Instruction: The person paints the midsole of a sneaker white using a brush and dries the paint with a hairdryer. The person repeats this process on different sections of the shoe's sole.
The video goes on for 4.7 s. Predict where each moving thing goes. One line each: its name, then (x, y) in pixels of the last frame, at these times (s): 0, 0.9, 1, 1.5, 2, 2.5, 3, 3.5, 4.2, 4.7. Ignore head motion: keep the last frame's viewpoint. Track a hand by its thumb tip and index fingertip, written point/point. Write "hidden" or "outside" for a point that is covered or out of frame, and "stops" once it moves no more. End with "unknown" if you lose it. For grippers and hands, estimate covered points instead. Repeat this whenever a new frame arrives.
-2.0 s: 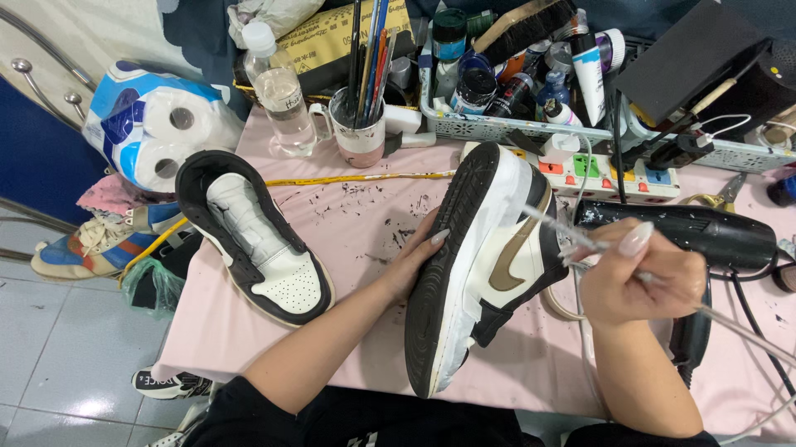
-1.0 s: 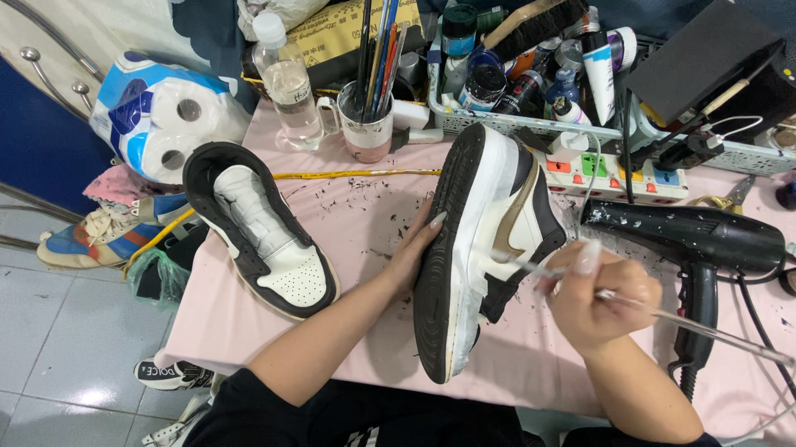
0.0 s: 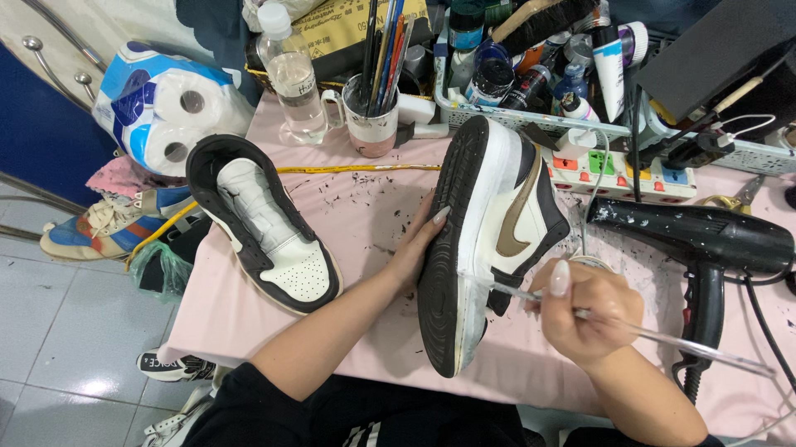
black and white sneaker with brown swoosh and masking tape: (488, 238) (486, 235) (486, 233) (454, 212) (462, 209) (468, 207) (471, 207) (473, 209) (475, 210) (478, 216)
clear-handled paintbrush: (616, 324) (602, 322) (611, 327) (642, 168) (586, 181) (612, 361) (571, 375) (572, 345) (576, 343) (594, 247)
left hand: (441, 217)/(443, 190) (440, 211)/(448, 184) (439, 211)/(447, 183) (411, 193)/(415, 169) (415, 192)/(421, 167) (418, 191)/(422, 165) (418, 191)/(423, 164) (421, 191)/(425, 164) (423, 192)/(429, 162) (429, 199)/(435, 167)
right hand: (555, 263)/(568, 296) (541, 263)/(561, 287) (542, 275)/(562, 301) (596, 164)/(603, 177) (564, 171)/(567, 176) (564, 305)/(581, 307) (531, 309)/(553, 321) (518, 275)/(539, 295) (523, 271)/(542, 296) (550, 222)/(564, 256)

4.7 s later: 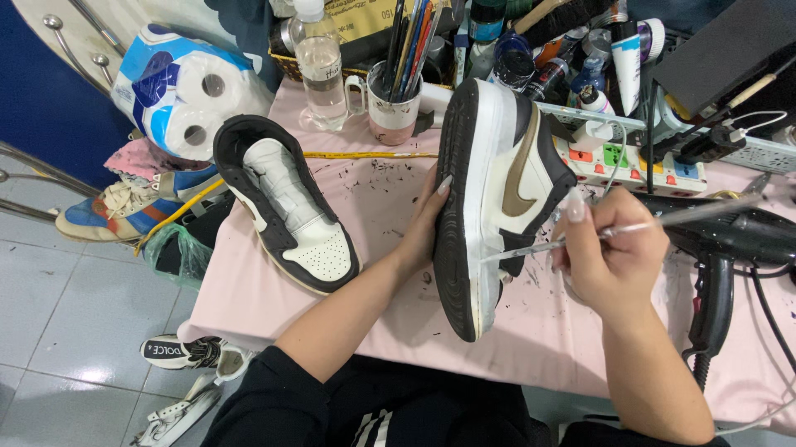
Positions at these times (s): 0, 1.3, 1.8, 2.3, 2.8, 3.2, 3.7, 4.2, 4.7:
black and white sneaker with brown swoosh and masking tape: (495, 205) (502, 214) (500, 219) (503, 217) (502, 218) (500, 220) (493, 206) (470, 172) (488, 243)
clear-handled paintbrush: (618, 230) (637, 284) (645, 221) (655, 264) (652, 251) (616, 215) (681, 224) (583, 297) (650, 260)
left hand: (448, 187)/(452, 157) (456, 196)/(461, 164) (459, 197)/(464, 167) (459, 196)/(467, 168) (459, 196)/(468, 167) (459, 195)/(467, 167) (448, 188)/(446, 163) (438, 198)/(406, 158) (337, 168)/(415, 167)
right hand: (575, 205)/(588, 240) (564, 232)/(581, 263) (591, 174)/(602, 203) (584, 215)/(594, 247) (571, 210)/(589, 247) (582, 161)/(599, 189) (705, 228)/(669, 222) (507, 279)/(562, 268) (584, 283)/(637, 273)

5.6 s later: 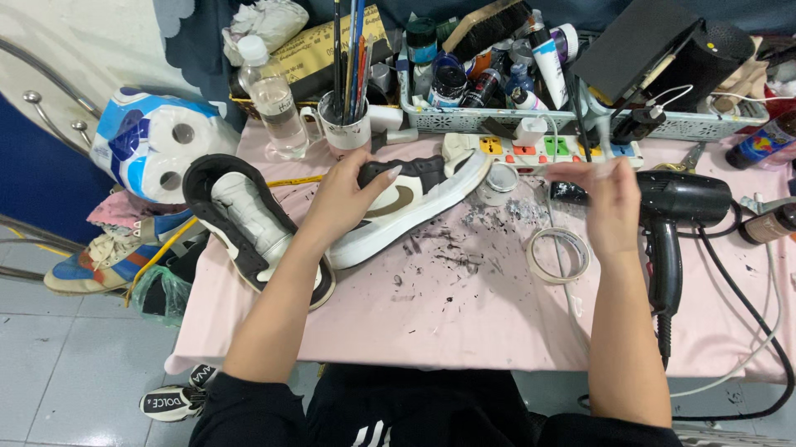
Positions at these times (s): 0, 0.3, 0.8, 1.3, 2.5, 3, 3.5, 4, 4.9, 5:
clear-handled paintbrush: (604, 161) (612, 200) (573, 178) (550, 190) (487, 251) (533, 227) (555, 206) (544, 222) (560, 229) (552, 236)
right hand: (593, 170)/(592, 180) (591, 164)/(577, 166) (543, 175)/(550, 180) (513, 189)/(517, 190) (461, 230)/(470, 232) (510, 200)/(518, 206) (529, 186)/(535, 195) (506, 202)/(508, 212) (537, 206)/(547, 213) (528, 210)/(536, 218)

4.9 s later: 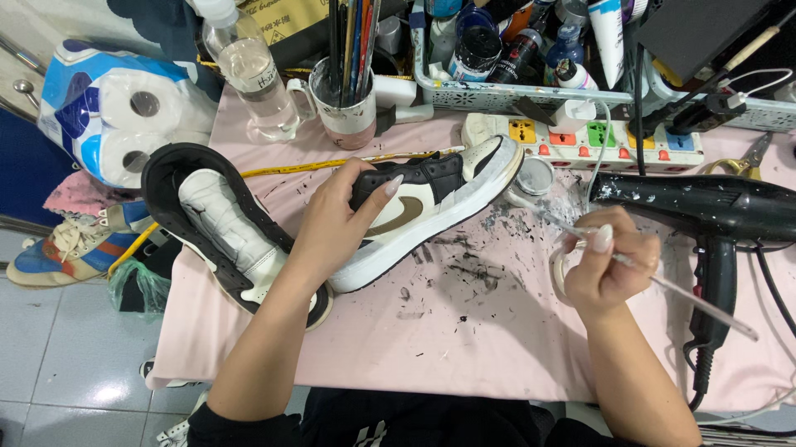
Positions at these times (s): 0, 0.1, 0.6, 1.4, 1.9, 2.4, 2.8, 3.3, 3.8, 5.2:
clear-handled paintbrush: (628, 263) (618, 272) (590, 285) (572, 292) (557, 293) (536, 299) (566, 275) (637, 258) (605, 255) (625, 237)
right hand: (600, 230)/(611, 238) (587, 236)/(596, 244) (550, 242)/(569, 248) (533, 243)/(550, 258) (516, 251)/(536, 265) (499, 257)/(520, 269) (540, 237)/(546, 254) (611, 227)/(618, 231) (564, 229)/(566, 243) (590, 203)/(597, 219)

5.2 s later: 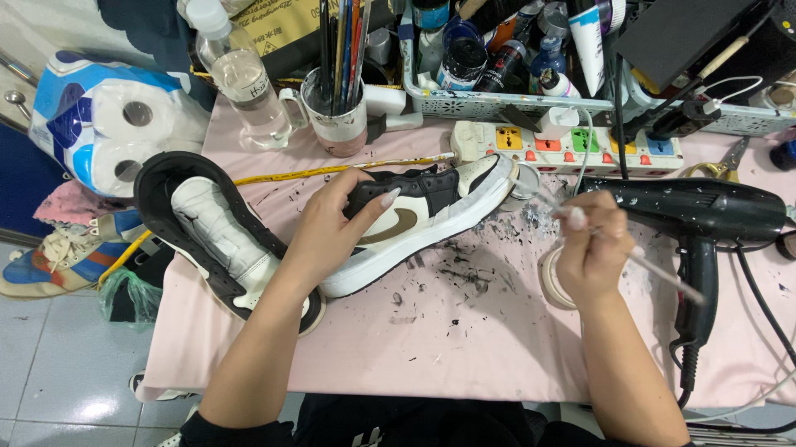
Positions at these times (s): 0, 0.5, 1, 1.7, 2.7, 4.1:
clear-handled paintbrush: (609, 241) (611, 240) (616, 238) (593, 262) (518, 315) (530, 337)
left hand: (392, 199)/(378, 192) (390, 201)/(374, 193) (391, 201)/(375, 193) (390, 201)/(373, 195) (391, 201)/(372, 193) (381, 186)/(364, 175)
right hand: (575, 208)/(582, 223) (581, 204)/(587, 221) (587, 207)/(592, 216) (571, 224)/(575, 232) (492, 263)/(497, 274) (534, 299)/(523, 285)

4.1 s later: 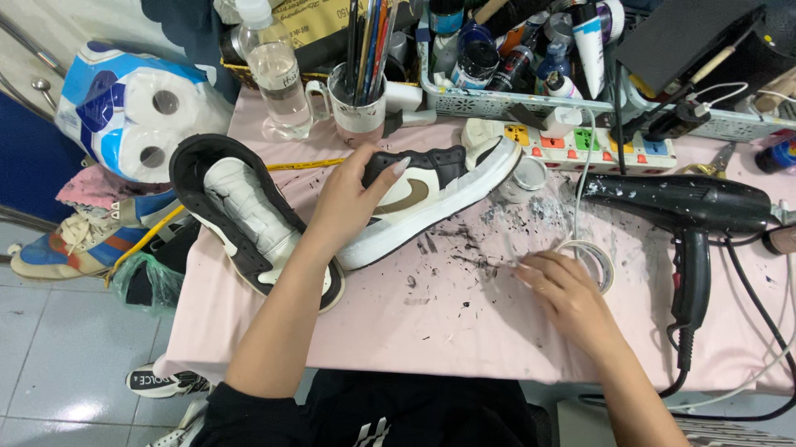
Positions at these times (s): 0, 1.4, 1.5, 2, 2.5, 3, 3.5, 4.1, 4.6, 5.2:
clear-handled paintbrush: (541, 288) (566, 335) stops
black hairdryer: (692, 205) (714, 132) (728, 133) (642, 195) (561, 220) (629, 210) (653, 216) (595, 243) (665, 227) (668, 238)
right hand: (537, 282)/(527, 267) (699, 228)/(750, 213) (701, 231)/(752, 212) (631, 258)/(670, 241) (584, 269)/(613, 252) (623, 261)/(657, 240) (626, 262)/(659, 237) (583, 281)/(630, 249) (649, 275)/(678, 274) (652, 269)/(699, 256)

